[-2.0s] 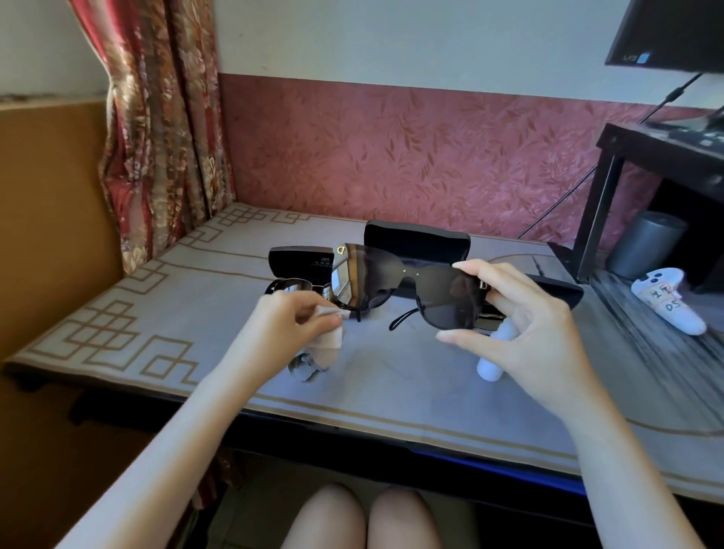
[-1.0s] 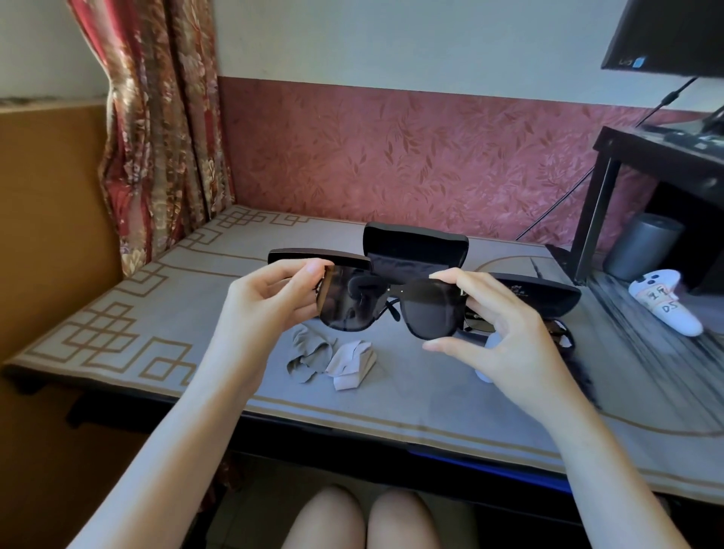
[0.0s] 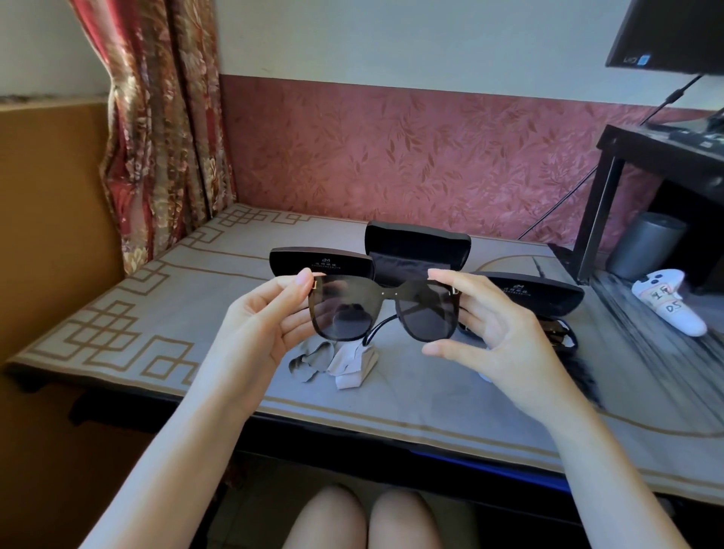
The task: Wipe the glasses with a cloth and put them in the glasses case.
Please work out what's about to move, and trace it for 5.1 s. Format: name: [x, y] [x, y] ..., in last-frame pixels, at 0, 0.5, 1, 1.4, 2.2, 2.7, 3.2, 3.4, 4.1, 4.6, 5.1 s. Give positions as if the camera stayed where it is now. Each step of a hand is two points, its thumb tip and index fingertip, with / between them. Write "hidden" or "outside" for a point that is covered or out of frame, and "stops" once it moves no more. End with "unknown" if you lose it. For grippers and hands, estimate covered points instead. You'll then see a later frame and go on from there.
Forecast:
black thick-framed sunglasses: [386, 303] [382, 313] [370, 329] [301, 348] [348, 353] [371, 357] [367, 359] [363, 370] [377, 361] [375, 355] [369, 351]
light beige cloth: [353, 363] [353, 363] [353, 363] [353, 363] [317, 347] [354, 332] [352, 331] [351, 345] [369, 334] [411, 338] [433, 303]
left hand: [308, 278]/[334, 282] [306, 290]/[329, 291] [296, 309]/[322, 300] [228, 337]/[253, 327] [301, 329]/[322, 326] [315, 328]/[335, 325] [320, 329]/[340, 322] [327, 332]/[347, 326] [320, 329]/[340, 324] [305, 324]/[329, 323] [296, 325]/[321, 323]
right hand: [422, 351]/[423, 276] [423, 362]/[426, 286] [406, 379]/[408, 301] [371, 352]/[363, 337] [317, 347]/[307, 330] [349, 323]/[341, 331] [345, 328]/[349, 338] [329, 355]/[336, 344] [352, 342]/[362, 352] [398, 357]/[429, 371] [424, 300]/[445, 333]

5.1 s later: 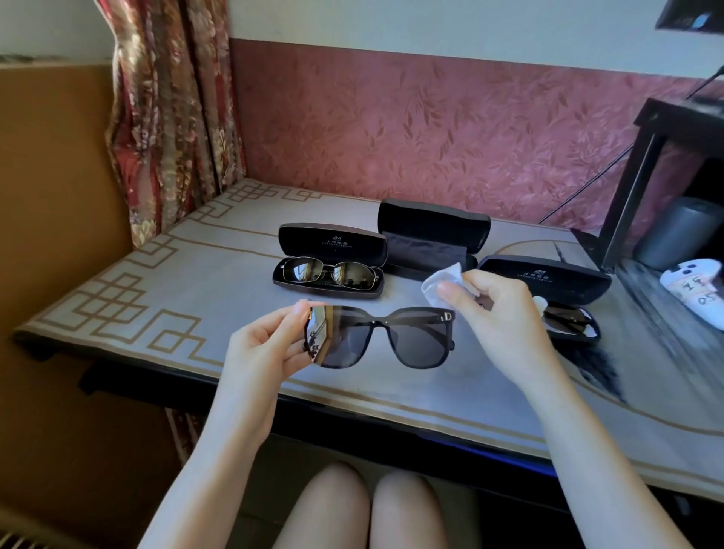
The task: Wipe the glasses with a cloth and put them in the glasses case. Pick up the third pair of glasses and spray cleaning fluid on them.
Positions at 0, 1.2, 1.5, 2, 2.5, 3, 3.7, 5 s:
black thick-framed sunglasses: [380, 333] [419, 241] [434, 221] [423, 244] [419, 243] [442, 246] stops
light beige cloth: [448, 286] [437, 354] stops
metal-framed brown-lens sunglasses: [563, 321] [563, 321] [563, 321] [563, 321] [563, 321] [563, 321] [563, 321] [550, 304]
left hand: [305, 303]/[330, 302] [358, 262]/[367, 253] [410, 301]/[417, 286] [410, 310]/[422, 300] [411, 313]/[424, 302] [411, 311]/[423, 302] [485, 299]/[498, 279] [501, 309]/[499, 280]
right hand: [440, 282]/[461, 318] [428, 247]/[420, 238] [444, 229]/[440, 222] [438, 241]/[432, 237] [437, 251]/[431, 246] [445, 232]/[441, 229] [585, 308]/[577, 291] [540, 319]/[556, 293]

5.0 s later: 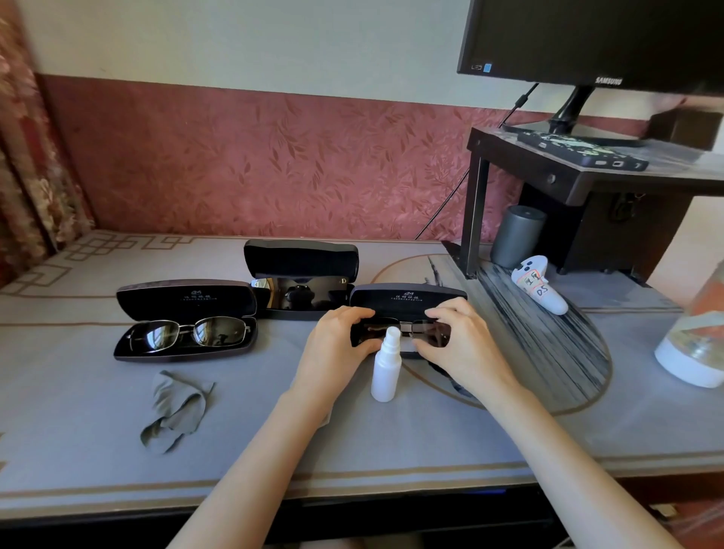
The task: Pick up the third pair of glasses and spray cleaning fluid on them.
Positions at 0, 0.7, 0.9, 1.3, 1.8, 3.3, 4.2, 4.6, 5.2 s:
metal-framed brown-lens sunglasses: [404, 332] [408, 309] [395, 286] [316, 268] [255, 307] [256, 336] [266, 340] [262, 344] [275, 344]
small white spray bottle: [387, 366] [387, 366] [387, 366] [387, 366] [387, 366] [370, 352] [363, 355] [304, 375] [299, 376]
left hand: [376, 337]/[372, 308] [383, 324]/[372, 284] [366, 309]/[351, 256] [287, 307]/[265, 247] [208, 366]/[187, 295] [227, 391]/[191, 323] [241, 395]/[206, 327] [258, 393]/[223, 329] [265, 390]/[231, 329]
right hand: [414, 338]/[425, 309] [420, 321]/[426, 309] [407, 298]/[414, 281] [333, 282]/[340, 254] [289, 323]/[304, 263] [343, 360]/[337, 296] [353, 370]/[332, 316] [290, 396]/[255, 326] [283, 390]/[251, 319]

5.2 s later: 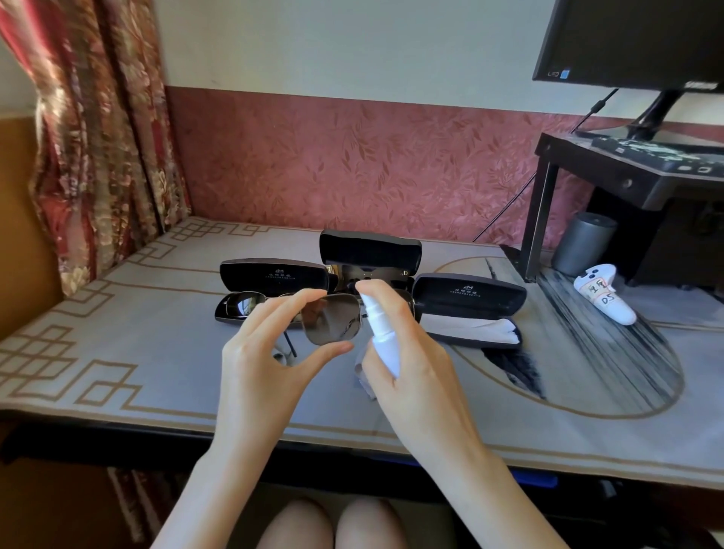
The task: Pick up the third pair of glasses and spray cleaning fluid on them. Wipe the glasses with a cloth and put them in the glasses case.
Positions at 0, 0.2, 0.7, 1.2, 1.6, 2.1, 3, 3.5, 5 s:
gray cloth: [279, 355] [279, 355] [279, 355] [279, 355] [279, 355] [247, 368] [281, 343] [301, 368] [272, 273]
metal-framed brown-lens sunglasses: [353, 315] [357, 315] [347, 308] [326, 305] [287, 287] [225, 285] [229, 289] [251, 295] [267, 309]
small white spray bottle: [384, 335] [370, 337] [478, 334] [461, 354] stops
left hand: [350, 348]/[324, 295] [354, 346]/[328, 293] [335, 341]/[309, 290] [313, 340]/[288, 287] [271, 322]/[244, 272] [210, 323]/[173, 271] [215, 327]/[181, 275] [237, 333]/[207, 283] [248, 348]/[224, 290]
right hand: [366, 349]/[355, 281] [355, 354]/[337, 290] [457, 335]/[484, 289] [454, 349]/[503, 296] [328, 377]/[321, 378] [260, 347]/[272, 344] [333, 316]/[326, 317] [329, 346]/[328, 345] [299, 251]/[283, 262]

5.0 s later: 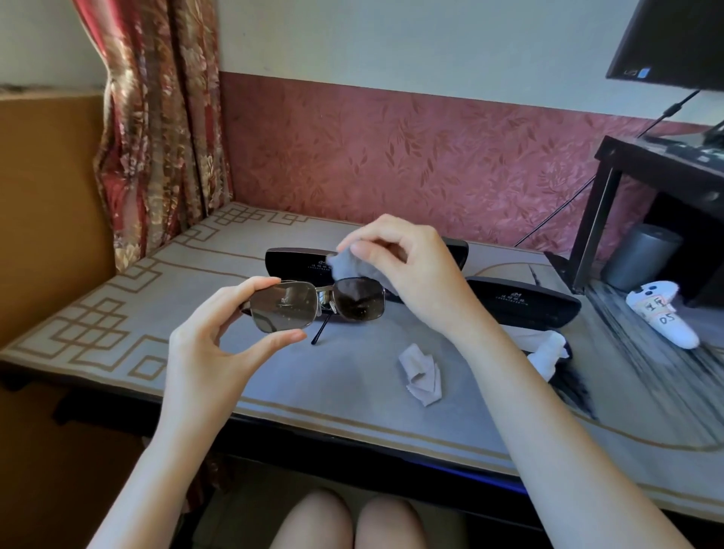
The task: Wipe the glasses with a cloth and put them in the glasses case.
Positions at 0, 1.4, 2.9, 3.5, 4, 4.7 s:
gray cloth: [356, 267] [380, 332] [413, 341] [408, 338] [411, 336] [423, 331]
metal-framed brown-lens sunglasses: [324, 301] [335, 315] [355, 316] [360, 317] [358, 316] [364, 313]
left hand: [304, 339]/[282, 278] [313, 351]/[297, 285] [331, 347]/[311, 284] [331, 351]/[314, 283] [339, 347]/[319, 283] [334, 345]/[316, 281]
right hand: [357, 245]/[341, 255] [353, 350]/[369, 333] [387, 305]/[368, 316] [397, 357]/[385, 329] [362, 295]/[394, 331] [411, 349]/[392, 314]

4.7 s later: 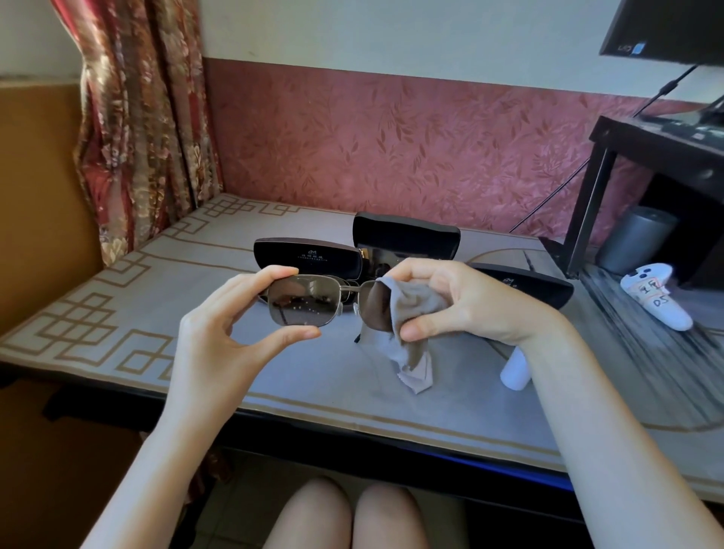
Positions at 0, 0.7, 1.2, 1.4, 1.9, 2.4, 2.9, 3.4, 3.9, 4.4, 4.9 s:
gray cloth: [405, 317] [348, 305] [344, 305] [347, 306] [344, 304] [305, 314] [327, 329] [304, 308] [329, 327] [324, 306] [315, 322]
metal-framed brown-lens sunglasses: [348, 301] [338, 307] [354, 304] [356, 304] [381, 304] [353, 299] [381, 304] [363, 295] [381, 304] [367, 294] [370, 302]
left hand: [318, 334]/[299, 269] [341, 340]/[328, 272] [328, 333]/[310, 271] [330, 334]/[313, 270] [364, 331]/[373, 270] [323, 263]/[300, 287] [365, 327]/[338, 310] [332, 256]/[303, 282] [361, 334]/[339, 313] [342, 257]/[313, 285] [335, 344]/[338, 301]
right hand: [399, 337]/[379, 302] [325, 312]/[352, 314] [381, 342]/[372, 275] [385, 335]/[379, 270] [382, 328]/[371, 278] [378, 328]/[373, 275] [383, 338]/[376, 286] [387, 328]/[385, 272] [384, 336]/[380, 283] [391, 327]/[390, 271] [392, 334]/[388, 279]

